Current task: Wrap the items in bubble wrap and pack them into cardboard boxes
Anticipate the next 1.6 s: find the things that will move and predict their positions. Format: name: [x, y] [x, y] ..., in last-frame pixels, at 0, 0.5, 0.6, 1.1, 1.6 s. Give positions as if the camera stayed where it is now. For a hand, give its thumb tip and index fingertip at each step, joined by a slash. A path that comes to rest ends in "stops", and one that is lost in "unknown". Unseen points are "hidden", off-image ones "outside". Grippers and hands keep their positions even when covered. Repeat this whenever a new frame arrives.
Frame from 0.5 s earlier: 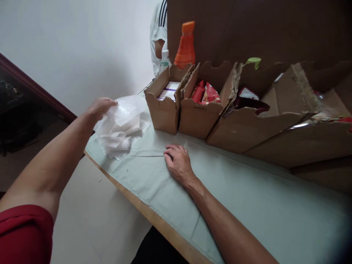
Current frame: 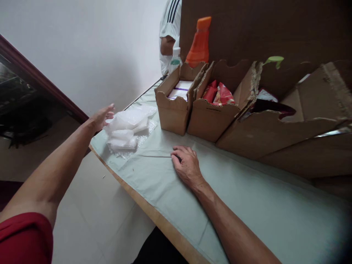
left hand: [116, 103]/[116, 112] [103, 103]/[109, 115] [99, 104]/[107, 116] [168, 170]/[166, 146] outside
right hand: [173, 154]/[169, 156] [173, 155]/[169, 156] [173, 155]/[168, 156] [195, 181]/[191, 176] unknown

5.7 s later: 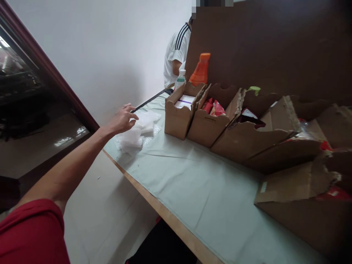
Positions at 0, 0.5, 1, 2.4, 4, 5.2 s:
bubble wrap sheet: hidden hidden [200, 182] [228, 249] hidden [241, 253]
left hand: [134, 120]/[138, 120] [140, 114]/[144, 113] [186, 203]/[198, 206] [213, 263]/[226, 262] [131, 116]/[128, 118] [208, 212]/[211, 201]

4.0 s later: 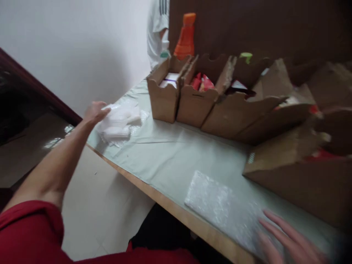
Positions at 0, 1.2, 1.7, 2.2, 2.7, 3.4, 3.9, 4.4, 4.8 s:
bubble wrap sheet: hidden [229, 216] [228, 212] [225, 205] [223, 197] [227, 201] [229, 200] [230, 221] [237, 250]
left hand: [110, 103]/[107, 105] [199, 187]/[201, 177] [212, 170]/[226, 157] [203, 246]/[226, 241] [206, 211]/[214, 198] [210, 218]/[219, 203] [209, 198]/[217, 196] [221, 223]/[210, 201] [241, 260]/[238, 218]

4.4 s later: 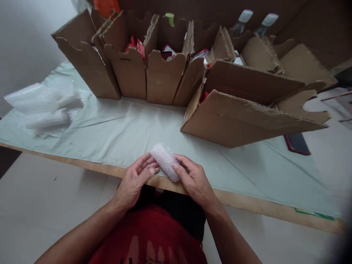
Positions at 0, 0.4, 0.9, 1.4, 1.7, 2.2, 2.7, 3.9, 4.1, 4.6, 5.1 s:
bubble wrap sheet: [166, 162] [166, 176] [185, 181] [219, 129] [246, 87] [210, 115] hidden hidden hidden hidden [180, 163]
cardboard box with red and pink snack packets: [247, 108] [247, 108] [247, 108] [258, 110] [255, 112] [253, 109] [259, 99] hidden hidden [272, 55] [230, 166]
left hand: [156, 164]/[153, 155] [168, 182]/[169, 157] [186, 191]/[186, 156] [202, 113]/[213, 111] [198, 117]/[212, 116] [198, 118]/[211, 114] [196, 118]/[194, 88] unknown
right hand: [173, 163]/[167, 158] [173, 180]/[175, 157] [200, 180]/[195, 170] unknown

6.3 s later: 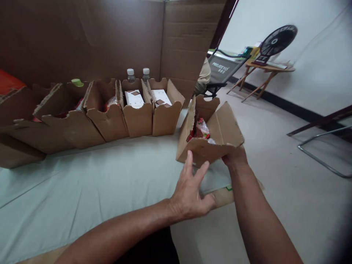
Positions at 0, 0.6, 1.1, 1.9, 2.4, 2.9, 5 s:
cardboard box with red and pink snack packets: [208, 136] [204, 120] [196, 106] [188, 104] stops
cardboard box with white carton: [165, 108] [165, 108] [165, 108] [169, 123] [213, 183] [117, 142] [120, 131]
left hand: [212, 201]/[211, 162] [150, 177]/[154, 168] [151, 179]/[154, 171] [142, 172]/[145, 163] [163, 173]/[160, 143] [94, 161]/[88, 149] outside
right hand: [222, 136]/[215, 131] [202, 140]/[204, 131] [193, 124]/[195, 118] [179, 138]/[175, 139] [241, 232]/[262, 202] [142, 162]/[148, 142] unknown

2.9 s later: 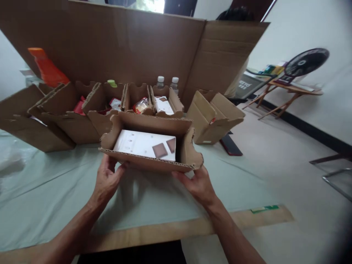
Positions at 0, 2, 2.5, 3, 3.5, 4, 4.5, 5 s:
cardboard box with white carton: [149, 145] [147, 134] stops
bubble wrap sheet: hidden [44, 169] [94, 196] [79, 188] [27, 160] [36, 159] stops
long bubble wrap strip: hidden outside outside outside outside [11, 227] [4, 248] [110, 205]
left hand: [128, 160]/[121, 148] outside [43, 204]/[59, 197] outside outside [61, 192]/[74, 185] [103, 192]/[99, 157] [102, 212]/[99, 211]

